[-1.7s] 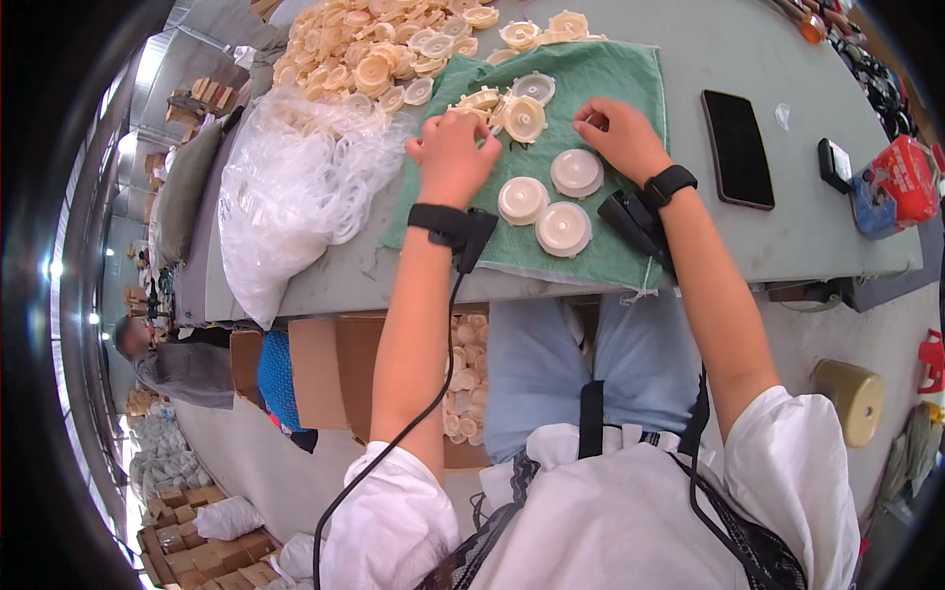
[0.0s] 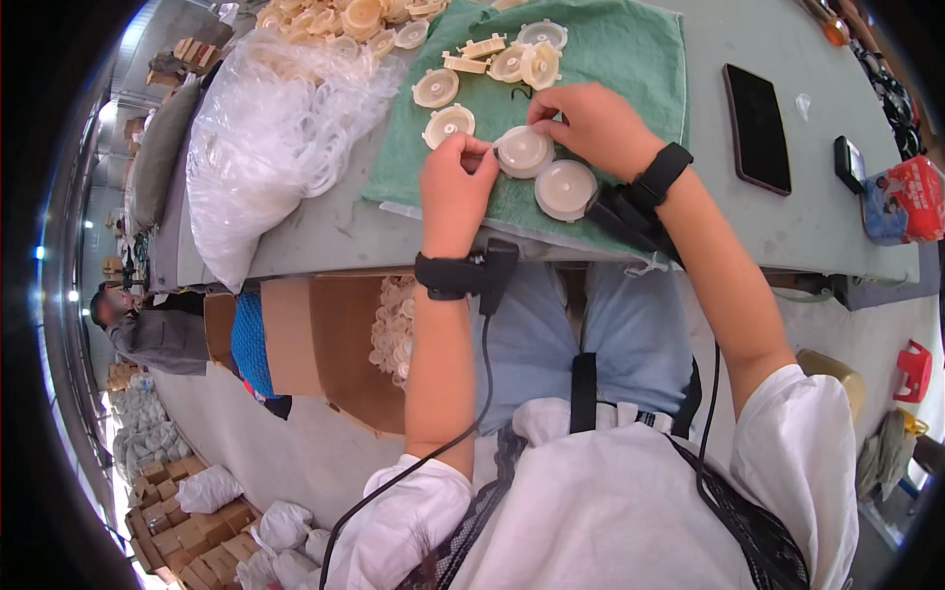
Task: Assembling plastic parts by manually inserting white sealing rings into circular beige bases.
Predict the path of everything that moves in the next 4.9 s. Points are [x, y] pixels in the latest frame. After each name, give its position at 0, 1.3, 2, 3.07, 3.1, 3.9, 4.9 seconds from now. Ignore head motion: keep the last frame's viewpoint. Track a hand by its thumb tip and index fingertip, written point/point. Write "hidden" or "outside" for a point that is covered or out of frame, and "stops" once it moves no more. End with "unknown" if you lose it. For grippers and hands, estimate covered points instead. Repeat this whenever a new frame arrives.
round beige plastic base: [565, 190] [565, 190] [545, 191] hidden hidden hidden hidden
round beige plastic base: [436, 88] [436, 88] [436, 88] [436, 88] [436, 88] [418, 100] [491, 137]
round beige plastic base: [540, 65] [540, 65] [540, 65] [540, 65] [540, 65] [540, 65] [576, 119]
left hand: [492, 156]/[485, 154] [547, 163]/[501, 123] [573, 211]/[546, 158] [413, 383]/[393, 367] [414, 382]/[396, 367] [429, 138]/[409, 115] [455, 127]/[448, 113]
right hand: [541, 128]/[540, 120] [545, 114]/[536, 106] [562, 139]/[570, 117] [388, 324]/[384, 302] [386, 314]/[382, 291] [576, 88]/[582, 69] [585, 97]/[579, 68]

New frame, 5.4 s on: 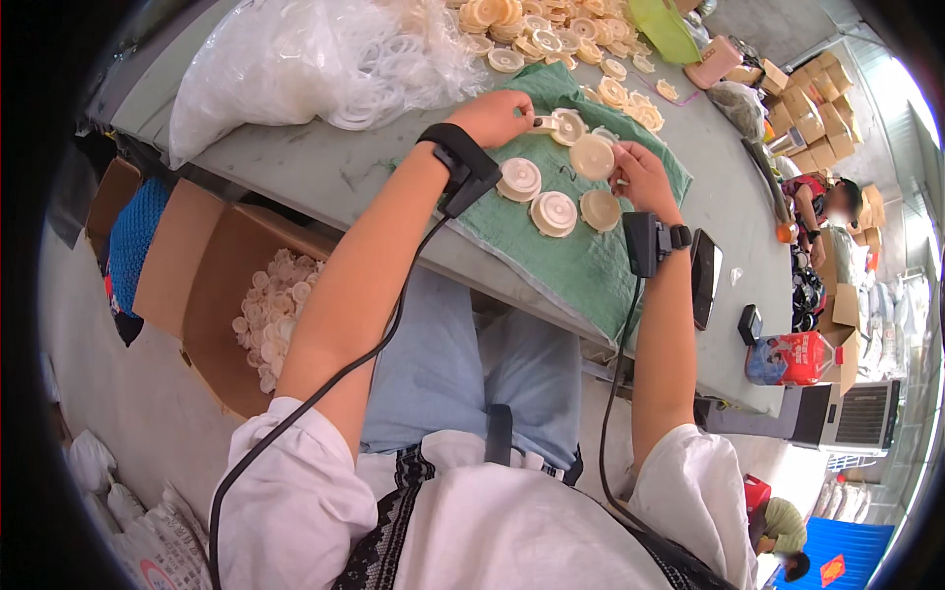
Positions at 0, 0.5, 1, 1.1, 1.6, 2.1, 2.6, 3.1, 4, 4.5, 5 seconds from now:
round beige plastic base: [540, 124] [556, 149] stops
round beige plastic base: [592, 156] [590, 176] stops
round translucent white base: [607, 137] [608, 144] [618, 160] stops
clear plastic bag of rings: [317, 71] [317, 71] [317, 71] [317, 71] [317, 71] [317, 71] [308, 44] [309, 39] [323, 42] [308, 42] [315, 41]
left hand: [529, 124]/[521, 121] [548, 131]/[542, 116] [557, 141]/[548, 131] [563, 141]/[549, 128] [556, 103]/[536, 121] [521, 110]/[507, 116] [408, 75]/[395, 53] [399, 65]/[380, 50] [381, 41]/[369, 49] [345, 87]/[342, 78] [350, 46]/[342, 35]
right hand: [615, 147]/[603, 155] [599, 161]/[607, 141] [635, 155]/[628, 164] [636, 160]/[636, 165] [631, 158]/[627, 163] [573, 182]/[582, 176] [593, 159]/[598, 170] [594, 159]/[594, 166] [596, 158]/[595, 164] stops

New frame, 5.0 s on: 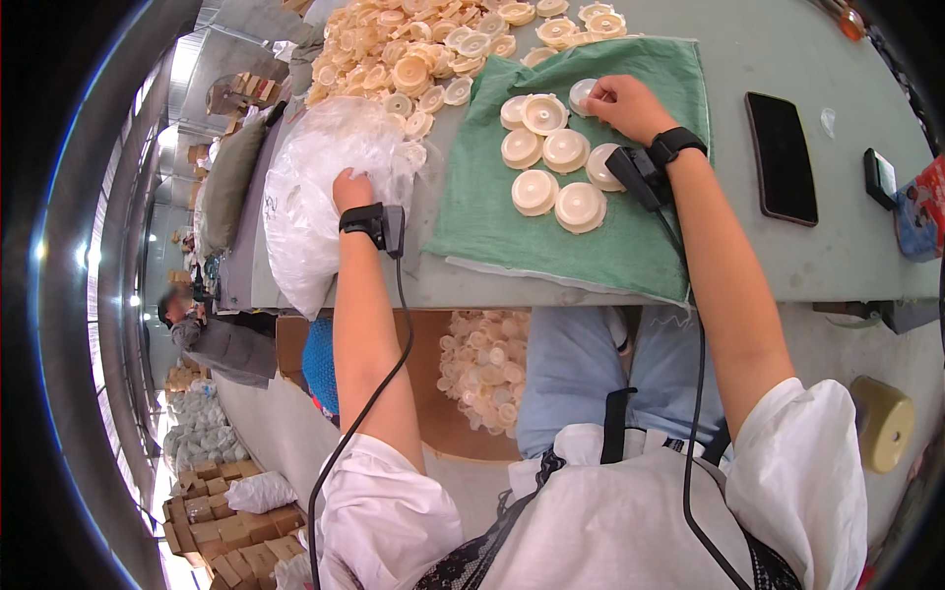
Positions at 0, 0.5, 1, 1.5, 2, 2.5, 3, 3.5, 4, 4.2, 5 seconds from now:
bunch of white sealing rings: hidden [306, 149] [331, 124] [624, 44] [668, 97] [660, 101] stops
white sealing ring: hidden hidden hidden hidden hidden hidden [661, 50] [594, 185] [582, 197] [585, 194] [588, 188]
left hand: [362, 174]/[352, 169] [306, 162]/[300, 151] [323, 130]/[321, 123] [614, 47]/[614, 31] [636, 81]/[636, 81] [646, 68]/[636, 40] [641, 49]/[632, 49] [590, 192]/[585, 176] [560, 210]/[553, 196] [558, 203]/[554, 193] [556, 189]/[558, 188]
right hand: [581, 104]/[594, 108] [587, 104]/[599, 109] [597, 109]/[605, 109] [630, 59]/[625, 63] [687, 76]/[686, 77] [689, 67]/[676, 52] [683, 53]/[681, 46] [614, 182]/[607, 160] [607, 194]/[604, 179] [610, 187]/[607, 175] [610, 175]/[610, 167]

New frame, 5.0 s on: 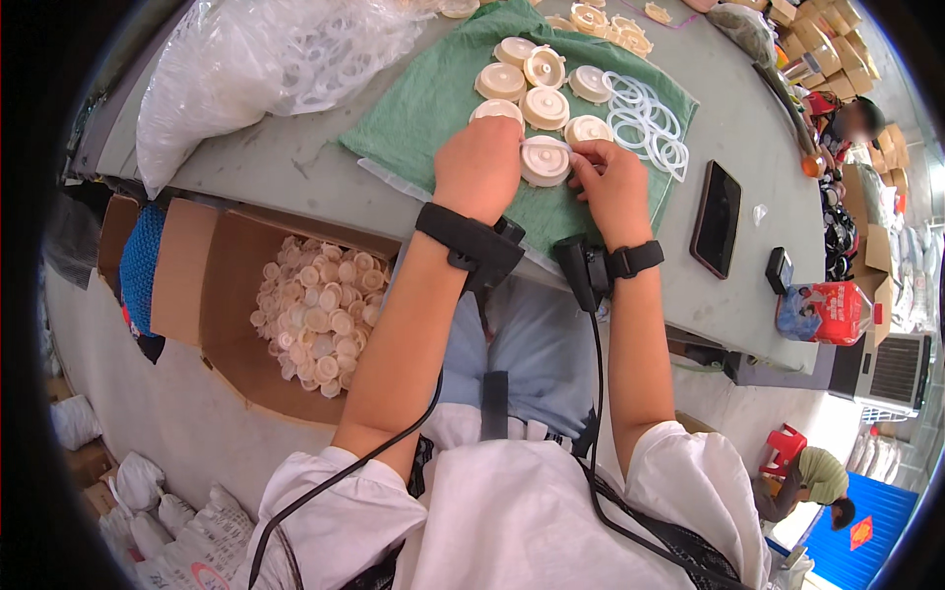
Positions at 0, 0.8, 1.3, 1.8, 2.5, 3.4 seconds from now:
round beige plastic base: [543, 161] [541, 162] [526, 157] [536, 171] [546, 180] [540, 188]
white sealing ring: [543, 158] [541, 161] [526, 156] [537, 169] [546, 180] hidden
left hand: [514, 143]/[512, 143] [522, 143]/[509, 147] [509, 132]/[492, 142] [520, 147]/[512, 147] [528, 156]/[526, 158] outside/[648, 585]
right hand: [573, 157]/[573, 151] [571, 156]/[574, 155] [555, 148]/[565, 151] [562, 162]/[560, 160] [572, 164]/[572, 170] [566, 160]/[568, 162]

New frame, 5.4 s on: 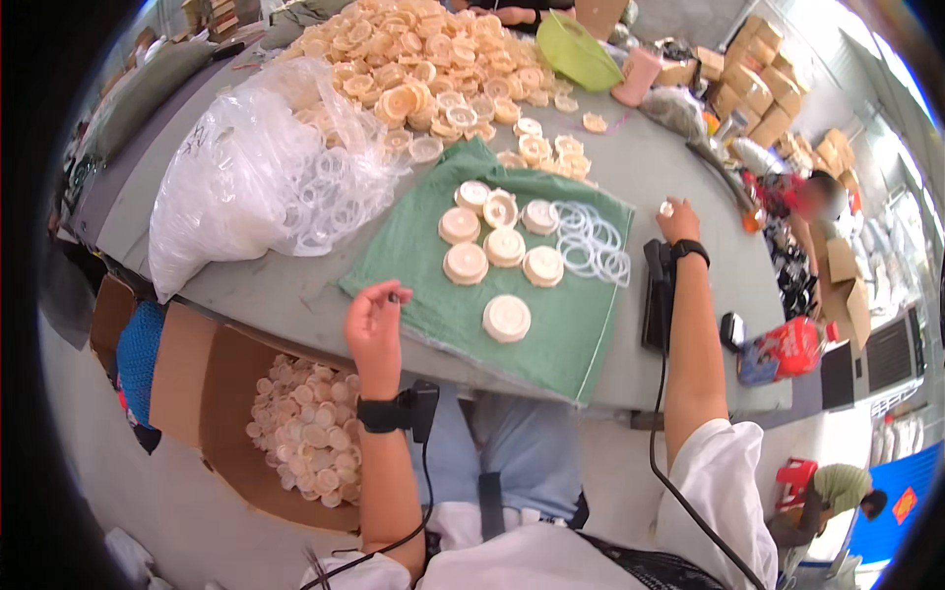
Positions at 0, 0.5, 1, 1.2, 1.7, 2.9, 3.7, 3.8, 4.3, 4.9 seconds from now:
round beige plastic base: [666, 209] [612, 232] [570, 301] [570, 301] [570, 301] [566, 298] [564, 293] [563, 293] [560, 297] [562, 310]
white sealing ring: hidden hidden [581, 252] [581, 253] [569, 304] [566, 294] [564, 291] [563, 292] [560, 297] [562, 310]
left hand: [391, 300]/[397, 287] [410, 305]/[415, 291] [417, 305]/[422, 291] [418, 307]/[423, 293] [538, 303]/[535, 275] [547, 278]/[546, 272] [553, 270]/[532, 268] unknown
right hand: [658, 213]/[668, 197] [633, 211]/[619, 216] [581, 262]/[585, 249] [577, 258]/[581, 249] [593, 286]/[582, 288] [586, 296]/[591, 297] [585, 283]/[583, 282] [585, 283]/[582, 283] [585, 300]/[576, 282] [579, 331]/[569, 291]

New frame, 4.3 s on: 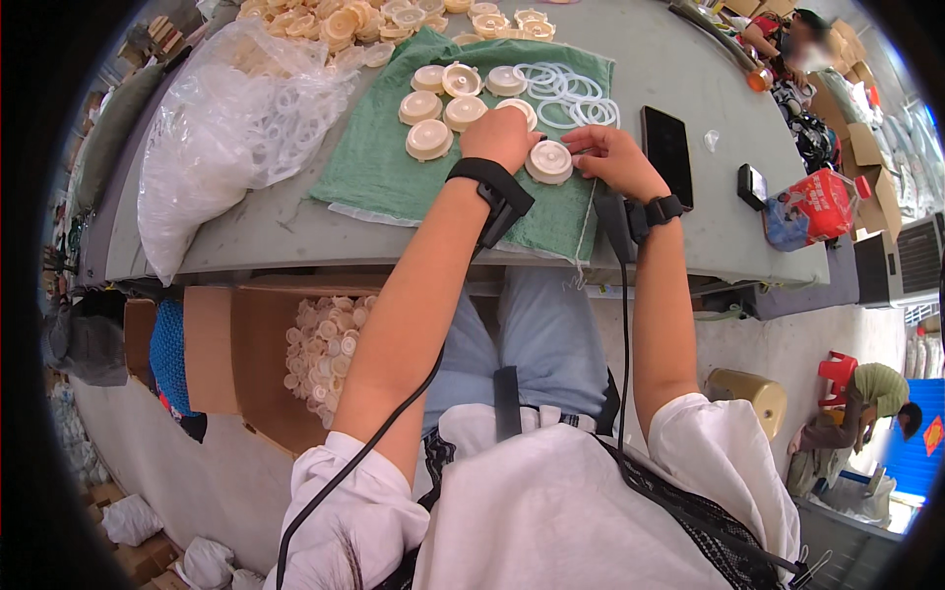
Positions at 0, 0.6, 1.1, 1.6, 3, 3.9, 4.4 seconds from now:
round beige plastic base: [549, 161] [551, 172] [551, 174] [559, 159] [530, 178] stops
white sealing ring: hidden hidden hidden hidden [561, 112] [517, 115] [512, 119]
left hand: [539, 142]/[516, 136] [547, 176]/[535, 156] [546, 175]/[535, 157] [555, 185]/[558, 149] [499, 112]/[488, 91] [493, 112]/[494, 106] [492, 110]/[492, 110]
right hand: [576, 159]/[565, 143] [574, 191]/[555, 150] [570, 198]/[571, 167] [585, 175]/[586, 164] [575, 99]/[573, 100] [537, 113]/[531, 105] [532, 112]/[531, 109]

